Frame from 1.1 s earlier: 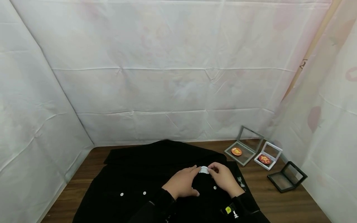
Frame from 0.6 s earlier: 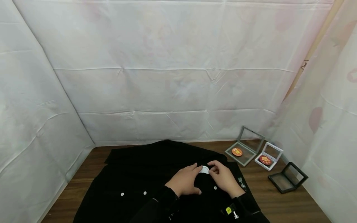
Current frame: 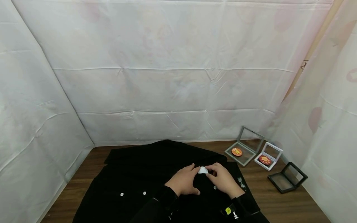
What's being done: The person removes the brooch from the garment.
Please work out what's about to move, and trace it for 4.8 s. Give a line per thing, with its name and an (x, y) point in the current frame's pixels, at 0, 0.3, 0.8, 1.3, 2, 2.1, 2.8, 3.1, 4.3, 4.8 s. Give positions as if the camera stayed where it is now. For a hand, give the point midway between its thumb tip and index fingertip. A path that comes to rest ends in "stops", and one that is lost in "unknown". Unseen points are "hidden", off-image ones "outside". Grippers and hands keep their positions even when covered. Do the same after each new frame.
right hand: (205, 173) (204, 174) (203, 176) (203, 179) (202, 183) stops

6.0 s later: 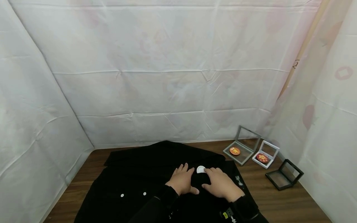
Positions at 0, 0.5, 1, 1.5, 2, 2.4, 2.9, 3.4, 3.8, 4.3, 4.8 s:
round pin brooch with white back and purple-yellow front: (201, 170) (201, 169) (201, 169) (201, 169) (199, 170) (195, 171) (194, 169) (189, 169) (181, 173) (179, 178) (180, 178)
right hand: (203, 181) (204, 172) (201, 169) (202, 171) (201, 171) (197, 171) (195, 169) (189, 168) (180, 172) (178, 177) (179, 176)

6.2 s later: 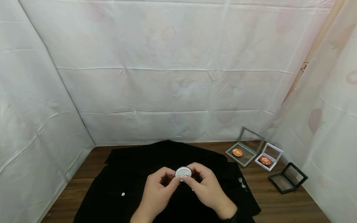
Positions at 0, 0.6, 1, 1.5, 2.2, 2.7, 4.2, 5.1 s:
round pin brooch with white back and purple-yellow front: (184, 174) (183, 174) (183, 174) (182, 173) (182, 173) (181, 173) (185, 184) (210, 188)
left hand: (179, 179) (179, 179) (179, 179) (179, 178) (178, 178) (177, 178) (183, 184) (177, 190)
right hand: (182, 177) (182, 176) (182, 175) (181, 175) (180, 176) (181, 177) (183, 190) (205, 193)

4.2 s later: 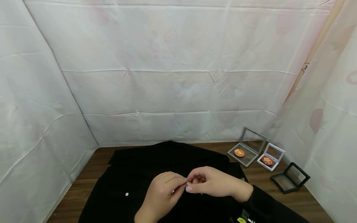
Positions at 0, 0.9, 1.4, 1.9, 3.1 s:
round pin brooch with white back and purple-yellow front: (189, 184) (213, 188) (251, 177) (279, 177) (282, 179)
left hand: (187, 184) (181, 189) (167, 189) (163, 191) (163, 191)
right hand: (186, 189) (208, 192) (248, 181) (278, 180) (283, 180)

